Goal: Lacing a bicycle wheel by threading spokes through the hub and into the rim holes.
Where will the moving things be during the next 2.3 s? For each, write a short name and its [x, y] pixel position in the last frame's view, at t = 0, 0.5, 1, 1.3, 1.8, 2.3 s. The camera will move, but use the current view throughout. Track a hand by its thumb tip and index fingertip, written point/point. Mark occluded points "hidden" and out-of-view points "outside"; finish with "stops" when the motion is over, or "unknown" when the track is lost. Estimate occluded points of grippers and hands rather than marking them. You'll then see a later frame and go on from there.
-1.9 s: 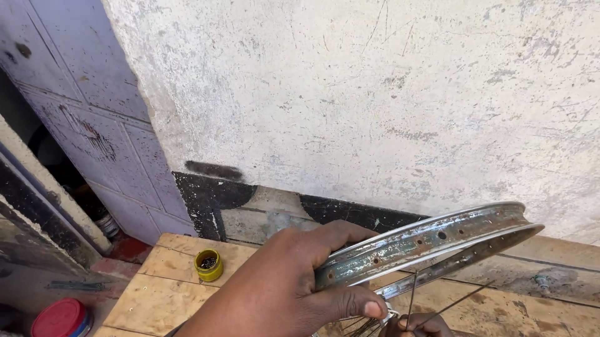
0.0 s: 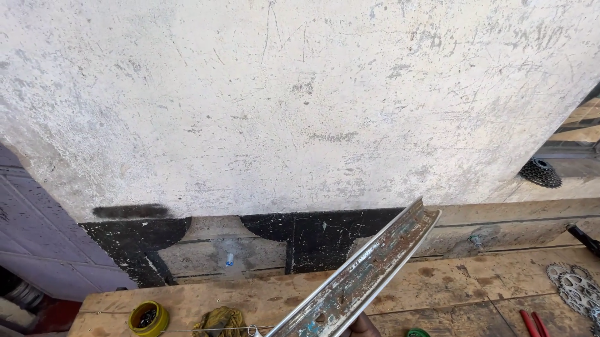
rusty chrome bicycle rim: hidden [352, 275] [319, 278] [275, 240] [270, 278] [257, 258]
silver wheel hub with spokes: hidden hidden [329, 321] [319, 314] outside outside

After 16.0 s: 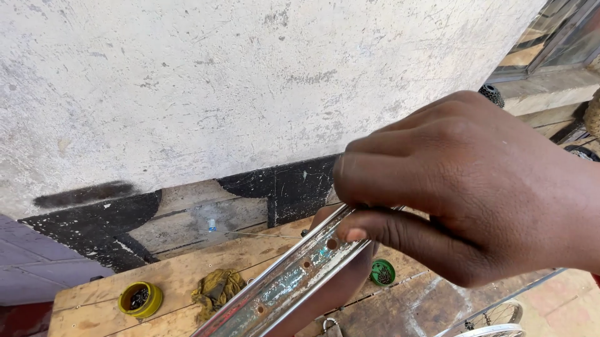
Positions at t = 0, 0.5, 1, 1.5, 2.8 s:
rusty chrome bicycle rim: [305, 267] [304, 269] [288, 239] [271, 221] [264, 176]
silver wheel hub with spokes: hidden hidden [329, 286] [329, 259] [312, 248]
right hand: [345, 231]/[393, 216] [334, 237]/[400, 218] [322, 214]/[333, 204] [314, 175]/[294, 173] [302, 291]/[288, 289]

